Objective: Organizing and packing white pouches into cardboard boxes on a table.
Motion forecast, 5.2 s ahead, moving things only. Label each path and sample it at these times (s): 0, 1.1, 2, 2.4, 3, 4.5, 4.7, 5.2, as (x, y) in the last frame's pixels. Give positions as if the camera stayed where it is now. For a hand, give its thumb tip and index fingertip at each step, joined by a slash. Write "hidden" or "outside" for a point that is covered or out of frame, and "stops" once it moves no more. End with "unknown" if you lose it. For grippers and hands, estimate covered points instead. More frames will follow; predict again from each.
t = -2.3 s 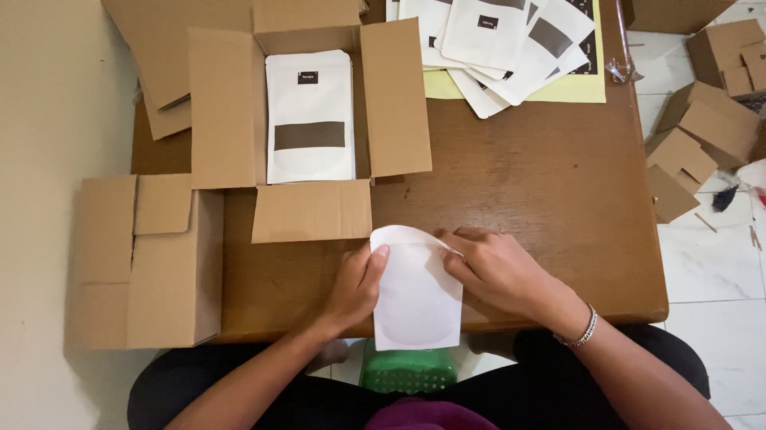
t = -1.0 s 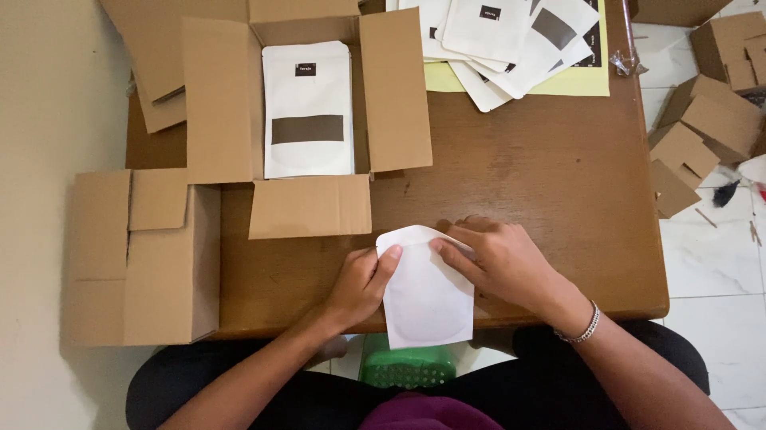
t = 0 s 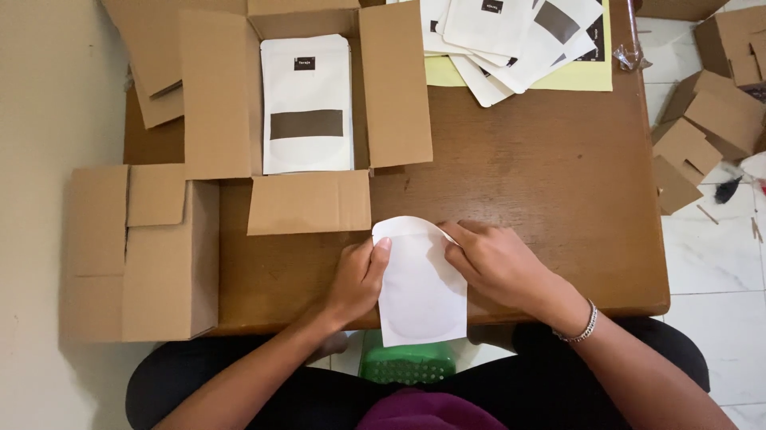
white pouch with black label and window: (420, 282) (438, 277) (451, 271) (466, 281) (458, 274) (456, 288) stops
left hand: (386, 240)/(382, 273) (397, 245)/(381, 281) (416, 263)/(392, 292) (413, 261)/(396, 289) (402, 263)/(409, 246) (409, 253)/(392, 274) stops
right hand: (443, 245)/(447, 250) (459, 224)/(450, 195) (432, 246)/(438, 191) (433, 245)/(423, 213) (442, 235)/(435, 194) (445, 260)/(438, 251) stops

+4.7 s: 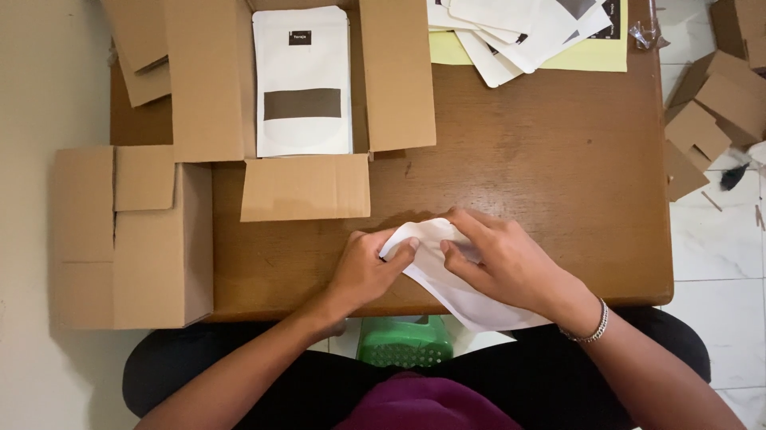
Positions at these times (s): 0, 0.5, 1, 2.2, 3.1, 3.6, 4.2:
white pouch with black label and window: (460, 277) (459, 278) (457, 260) (444, 254) (438, 250) (460, 214) (409, 175)
left hand: (413, 241)/(395, 265) (413, 245)/(391, 269) (413, 253)/(401, 267) (408, 243)/(399, 276) (399, 241)/(391, 273) (427, 250)/(422, 236) (392, 247)/(381, 253)
right hand: (448, 250)/(443, 238) (443, 252)/(442, 238) (447, 227)/(459, 210) (450, 222)/(458, 196) (456, 211)/(469, 222) (517, 175)/(501, 198) (440, 251)/(447, 232)

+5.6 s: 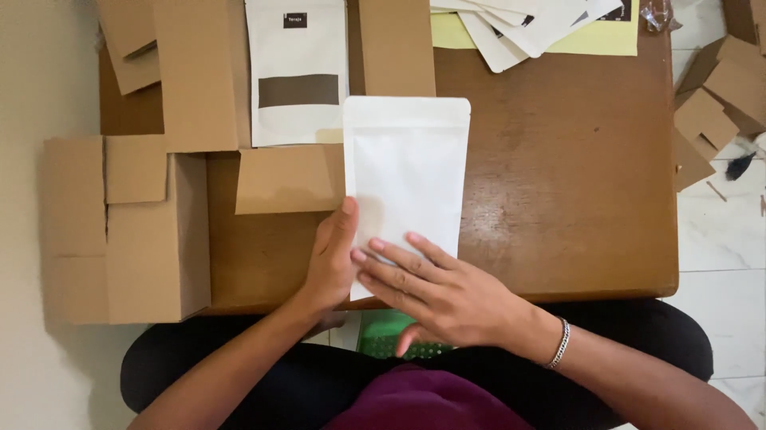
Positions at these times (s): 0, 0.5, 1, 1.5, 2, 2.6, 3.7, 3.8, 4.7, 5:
white pouch with black label and window: (405, 195) (413, 212) (379, 174) (318, 143) (453, 177) (466, 160) (430, 189) (418, 181) (415, 173) (385, 149)
left hand: (347, 203)/(365, 241) (366, 202)/(386, 228) (322, 181)/(334, 222) (284, 198)/(316, 185) (450, 301)/(471, 246) (461, 307)/(461, 229) (409, 234)/(404, 222) (384, 216)/(390, 229) (381, 215)/(404, 193) (356, 209)/(382, 191)
right hand: (388, 360)/(360, 275) (386, 372)/(358, 292) (401, 374)/(364, 311) (446, 334)/(428, 288) (479, 206)/(460, 222) (507, 184)/(463, 173) (424, 243)/(441, 209) (435, 234)/(442, 196) (469, 206)/(472, 164) (405, 295)/(401, 226)

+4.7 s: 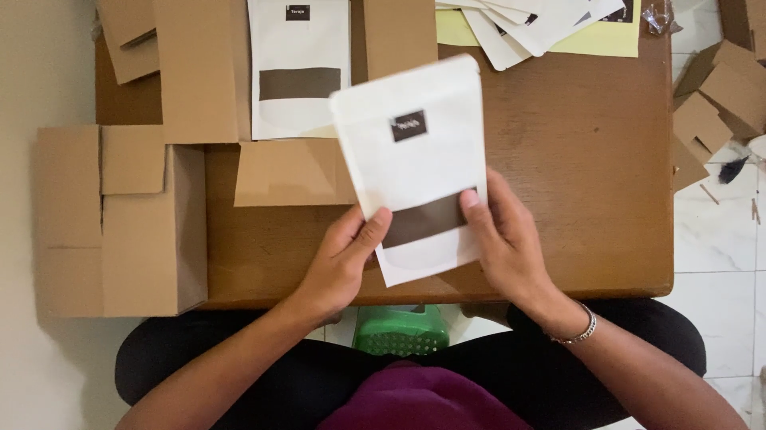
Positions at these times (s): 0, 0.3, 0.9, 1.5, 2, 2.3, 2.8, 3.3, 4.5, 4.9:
white pouch with black label and window: (416, 170) (387, 144) (402, 150) (399, 148) (392, 146) (404, 150) (384, 139) (383, 138) (480, 163) (480, 162)
left hand: (382, 211)/(405, 190) (358, 205)/(383, 187) (372, 221)/(400, 218) (370, 221)/(412, 193) (360, 215)/(408, 186) (366, 218)/(413, 216) (348, 203)/(392, 177) (346, 205)/(387, 187) (431, 261)/(443, 239) (426, 267)/(431, 241)
right hand: (470, 203)/(473, 161) (406, 292)/(402, 223) (404, 302)/(395, 220) (413, 297)/(404, 211) (414, 294)/(403, 209) (411, 301)/(405, 208) (409, 308)/(400, 224) (396, 319)/(385, 243) (548, 123)/(558, 96) (538, 114)/(538, 91)

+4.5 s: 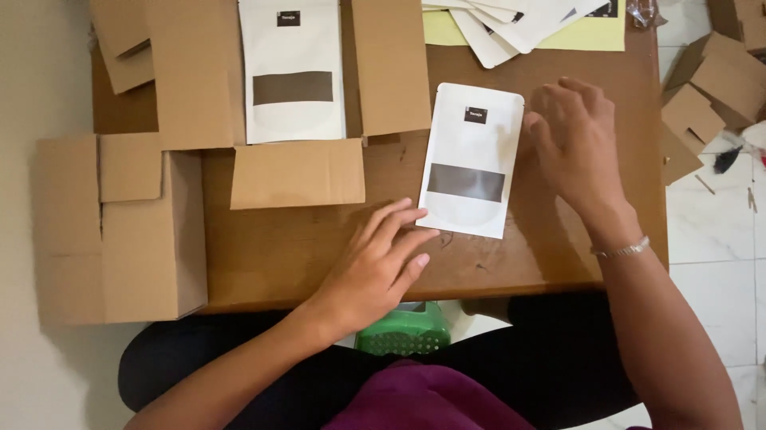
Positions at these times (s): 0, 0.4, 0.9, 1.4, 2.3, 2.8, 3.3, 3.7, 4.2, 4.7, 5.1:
white pouch with black label and window: (470, 160) (471, 160) (476, 157) (464, 179) (417, 156) stops
left hand: (425, 258)/(435, 235) (421, 264)/(425, 239) (419, 263)/(423, 241) (421, 239)/(400, 189) (390, 223)/(403, 209) (400, 226)/(404, 237) (397, 232)/(402, 237) (389, 232)/(398, 234) (396, 231)/(409, 226) stops
right hand: (535, 119)/(543, 92) (525, 110)/(525, 88) (539, 94)/(538, 89) (542, 123)/(551, 118) (464, 213)/(447, 191) (462, 225)/(454, 203) (462, 223)/(455, 202) (469, 223)/(465, 221) (478, 216)/(478, 231) (477, 215)/(477, 227) (469, 215)/(475, 221)

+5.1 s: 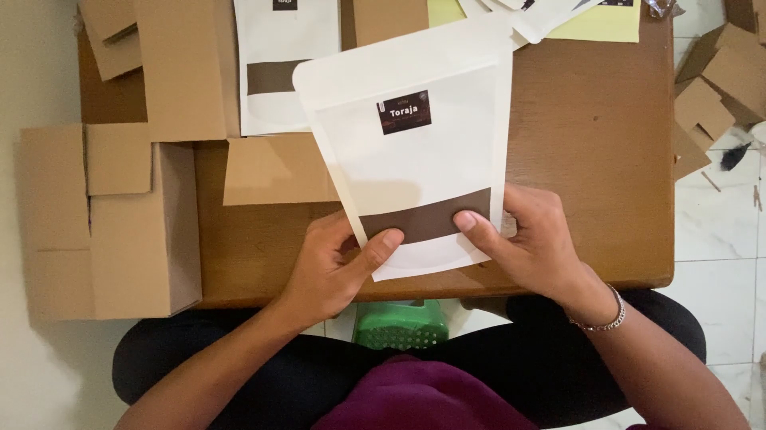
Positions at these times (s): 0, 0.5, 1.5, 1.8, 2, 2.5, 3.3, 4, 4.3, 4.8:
white pouch with black label and window: (413, 153) (416, 154) (412, 154) (409, 154) (411, 153) (414, 170) (406, 236) (412, 252) (412, 245) (357, 189)
left hand: (396, 231)/(406, 227) (390, 231)/(402, 221) (385, 230)/(393, 230) (391, 230)/(399, 225) (394, 232)/(400, 220) (400, 234)/(399, 234) (395, 221)/(374, 247) (397, 225)/(390, 245) (370, 212)/(389, 227) (273, 194)/(306, 185)
right hand: (472, 215)/(477, 221) (473, 220)/(480, 228) (479, 214)/(474, 223) (454, 226)/(461, 217) (477, 209)/(477, 229) (468, 208)/(472, 227) (427, 240)/(431, 239) (443, 223)/(449, 243) (452, 213)/(448, 235) (418, 258)/(421, 263)

